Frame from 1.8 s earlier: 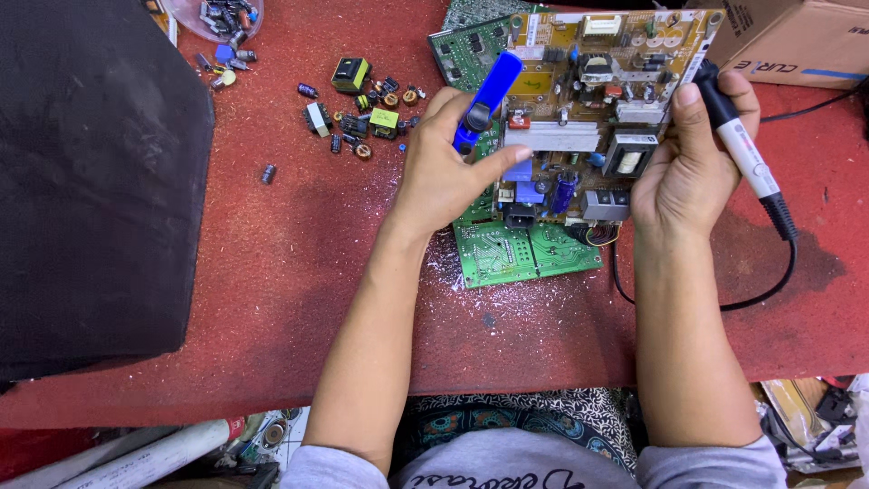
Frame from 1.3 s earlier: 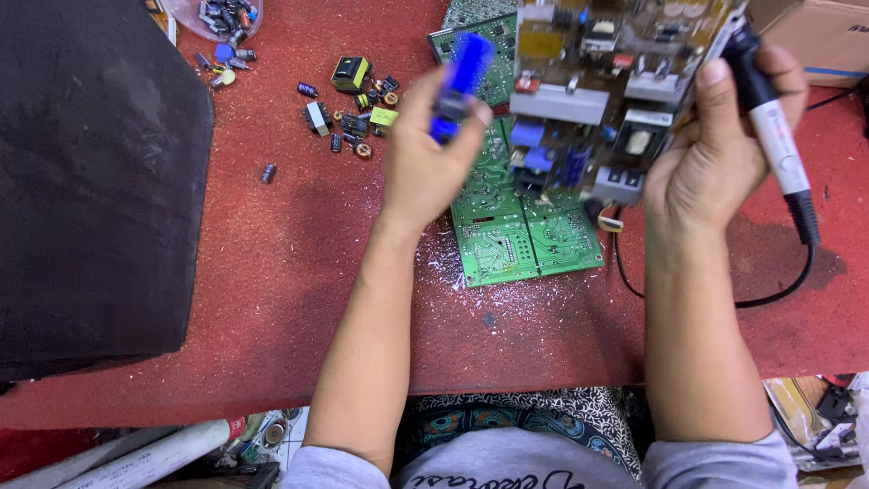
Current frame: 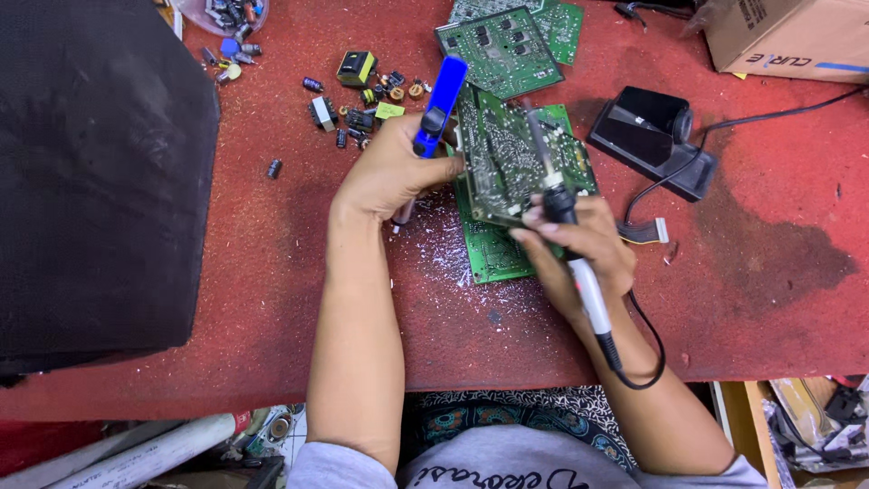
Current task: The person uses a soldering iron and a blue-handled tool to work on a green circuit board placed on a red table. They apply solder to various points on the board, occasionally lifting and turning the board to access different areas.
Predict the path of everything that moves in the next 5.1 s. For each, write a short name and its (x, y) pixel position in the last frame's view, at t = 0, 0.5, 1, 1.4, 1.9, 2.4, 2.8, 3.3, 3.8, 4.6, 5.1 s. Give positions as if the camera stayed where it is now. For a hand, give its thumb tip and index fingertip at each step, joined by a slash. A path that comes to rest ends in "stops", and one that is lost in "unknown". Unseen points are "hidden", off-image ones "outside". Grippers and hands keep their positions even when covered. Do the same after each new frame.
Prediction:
blue and silver desoldering pump: (429, 136) (437, 137) (477, 143) (484, 151) (471, 206) (470, 262) (477, 272) (492, 288) (492, 280) (408, 114) (453, 153)
white and black soldering iron: (576, 247) (583, 244) (723, 177) (727, 188) (680, 166) (649, 172) (663, 192) (673, 196) (673, 186) (709, 251) (686, 277)
green and brown circuit board with components: (523, 160) (531, 157) (589, 137) (595, 145) (555, 151) (533, 174) (535, 172) (540, 171) (529, 166) stops
left hand: (468, 165)/(464, 141) (481, 160)/(484, 129) (527, 150)/(537, 132) (528, 166)/(542, 137) (503, 228)/(501, 226) (510, 240)/(512, 247) (512, 248)/(513, 256) (530, 257)/(537, 274) (524, 246)/(526, 264) (390, 94)/(407, 69) (394, 134)/(465, 149)
right hand: (514, 226)/(542, 229) (529, 215)/(551, 224) (658, 149)/(717, 140) (656, 166)/(704, 135) (657, 148)/(658, 131) (623, 151)/(623, 130) (638, 170)/(634, 149) (663, 177)/(659, 150) (665, 164)/(664, 129) (676, 230)/(675, 237) (644, 252)/(651, 253)

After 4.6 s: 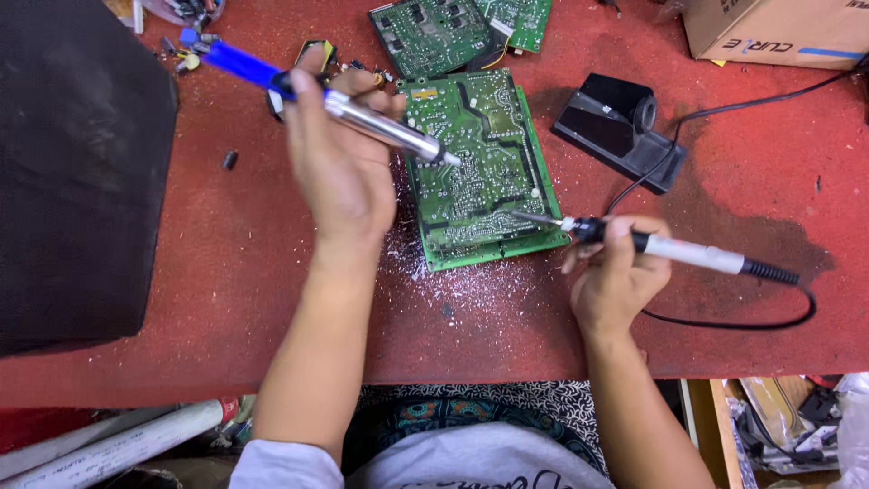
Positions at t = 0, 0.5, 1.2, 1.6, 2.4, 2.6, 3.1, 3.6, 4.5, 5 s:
blue and silver desoldering pump: (326, 102) (371, 142) (380, 147) (381, 148) (386, 146) (386, 147) (387, 150) (386, 147) (406, 148) (416, 136)
white and black soldering iron: (652, 244) (622, 271) (613, 282) (610, 284) (575, 304) (572, 309) (564, 313) (571, 312) (577, 310) (610, 309)
left hand: (299, 80)/(323, 54) (304, 122)/(385, 138) (343, 121)/(397, 122) (346, 120)/(400, 120) (371, 128)/(418, 127) (372, 128)/(419, 127) (374, 132)/(420, 135) (371, 128)/(418, 130) (382, 126)/(434, 126) (423, 135)/(458, 126)
right hand: (620, 223)/(620, 230) (581, 245)/(591, 246) (563, 255)/(578, 251) (563, 256)/(577, 253) (539, 268)/(553, 269) (541, 270)/(553, 274) (532, 273)/(552, 282) (543, 268)/(564, 282) (547, 267)/(565, 274) (592, 270)/(604, 285)

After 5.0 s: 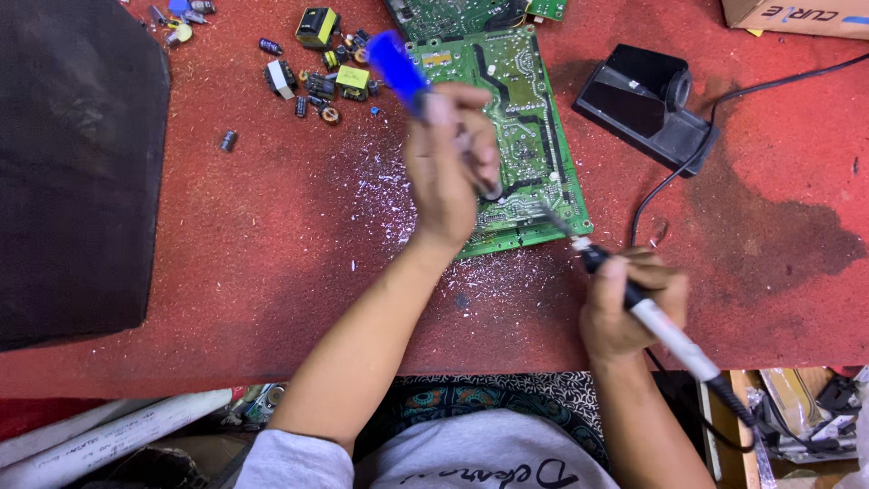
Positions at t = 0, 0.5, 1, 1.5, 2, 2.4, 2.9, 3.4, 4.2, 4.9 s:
blue and silver desoldering pump: (437, 117) (523, 148) (338, 139) (337, 116) (409, 131) (431, 135) (434, 140) (422, 136) (565, 156) (331, 129)
white and black soldering iron: (638, 303) (668, 295) (627, 301) (616, 294) (612, 293) (622, 276) (635, 233) (630, 243) (728, 263) (653, 245)
left hand: (446, 116)/(484, 105) (557, 159)/(548, 101) (274, 104)/(367, 155) (314, 91)/(311, 47) (387, 114)/(415, 80) (419, 124)/(454, 92) (424, 130)/(462, 96) (399, 117)/(441, 85) (595, 169)/(578, 104) (260, 83)/(359, 134)
right hand: (619, 262)/(632, 278) (648, 249)/(655, 267) (596, 265)/(613, 271) (581, 258)/(596, 262) (579, 256)/(593, 260) (581, 239)/(596, 252) (572, 195)/(595, 226) (573, 200)/(596, 237) (718, 220)/(711, 246) (606, 221)/(621, 212)

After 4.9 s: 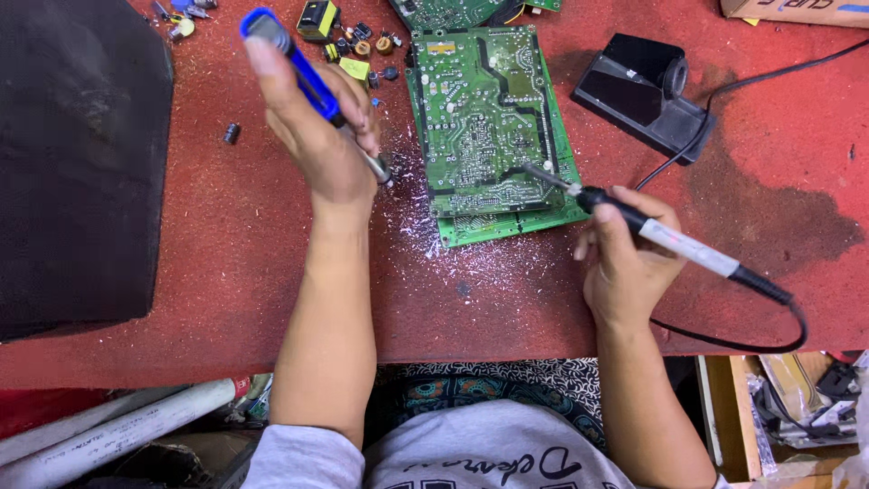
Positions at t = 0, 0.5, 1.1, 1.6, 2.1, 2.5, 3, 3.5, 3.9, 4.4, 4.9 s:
blue and silver desoldering pump: (330, 111) (327, 96) (369, 102) (399, 110) (412, 113) (422, 116) (440, 111) (518, 125) (353, 86) (338, 100) (350, 99)
white and black soldering iron: (649, 228) (639, 249) (618, 260) (600, 274) (596, 276) (600, 276) (627, 272) (642, 271) (619, 273) (601, 273) (598, 270)
left hand: (261, 64)/(358, 118) (307, 58)/(287, 19) (333, 76)/(352, 40) (372, 86)/(387, 53) (391, 91)/(406, 56) (401, 95)/(416, 60) (428, 94)/(442, 61) (545, 124)/(521, 49) (343, 76)/(389, 71) (335, 65)/(276, 11) (315, 75)/(295, 21)
right hand: (603, 205)/(617, 197) (616, 230)/(628, 229) (590, 241)/(605, 237) (577, 252)/(587, 245) (576, 248)/(586, 251) (585, 245)/(595, 260) (616, 240)/(616, 251) (628, 237)/(628, 249) (596, 243)/(585, 259) (579, 249)/(591, 248) (576, 247)/(590, 247)

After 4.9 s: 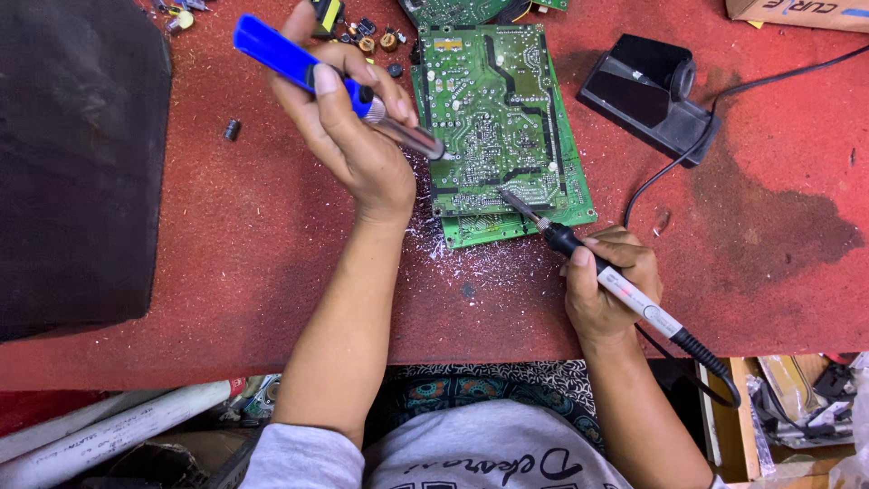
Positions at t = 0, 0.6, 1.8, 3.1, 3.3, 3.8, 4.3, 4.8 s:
blue and silver desoldering pump: (358, 98) (418, 105) (426, 99) (461, 97) (528, 115) (356, 87) (338, 90) (341, 102)
white and black soldering iron: (606, 273) (592, 284) (595, 279) (635, 278) (671, 273) (625, 276) (610, 273) (608, 271)
left hand: (324, 73)/(303, 17) (406, 84)/(406, 34) (418, 83)/(421, 28) (473, 91)/(471, 34) (554, 109)/(522, 26) (371, 64)/(368, 21) (324, 62)/(285, 9) (328, 78)/(269, 22)
right hand: (583, 250)/(597, 250) (568, 255)/(585, 256) (572, 241)/(591, 253) (624, 245)/(630, 260) (664, 241)/(663, 259) (606, 247)/(617, 256) (589, 245)/(599, 249) (586, 243)/(598, 249)

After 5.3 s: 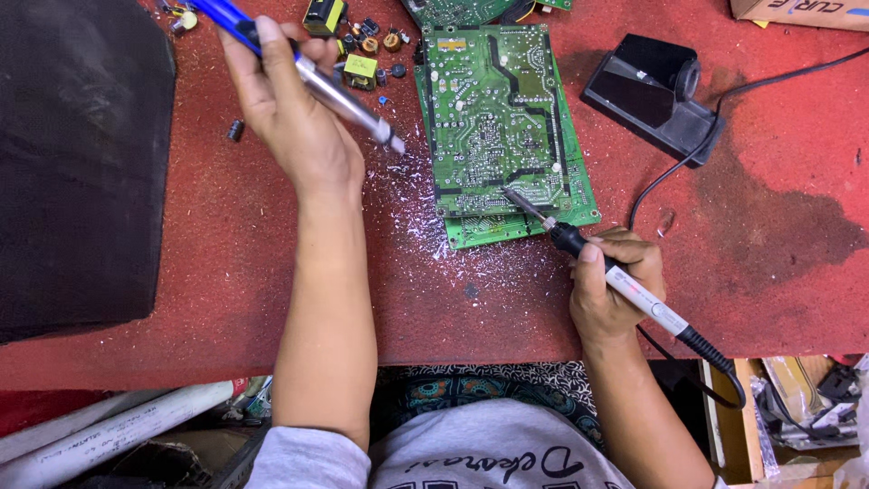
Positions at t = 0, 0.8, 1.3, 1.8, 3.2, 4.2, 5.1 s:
blue and silver desoldering pump: (292, 58) (410, 84) (442, 94) (461, 93) (455, 95) (565, 128) (365, 76)
white and black soldering iron: (614, 276) (600, 288) (600, 289) (623, 288) (611, 278) (660, 276) (618, 277)
left hand: (263, 32)/(257, 18) (382, 60)/(422, 26) (421, 74)/(464, 45) (449, 78)/(486, 49) (439, 78)/(478, 47) (582, 142)/(574, 57) (351, 50)/(334, 22)
right hand: (592, 246)/(599, 250) (579, 258)/(590, 261) (579, 261)/(589, 264) (608, 259)/(617, 266) (592, 246)/(597, 253) (646, 245)/(654, 258) (593, 247)/(608, 258)

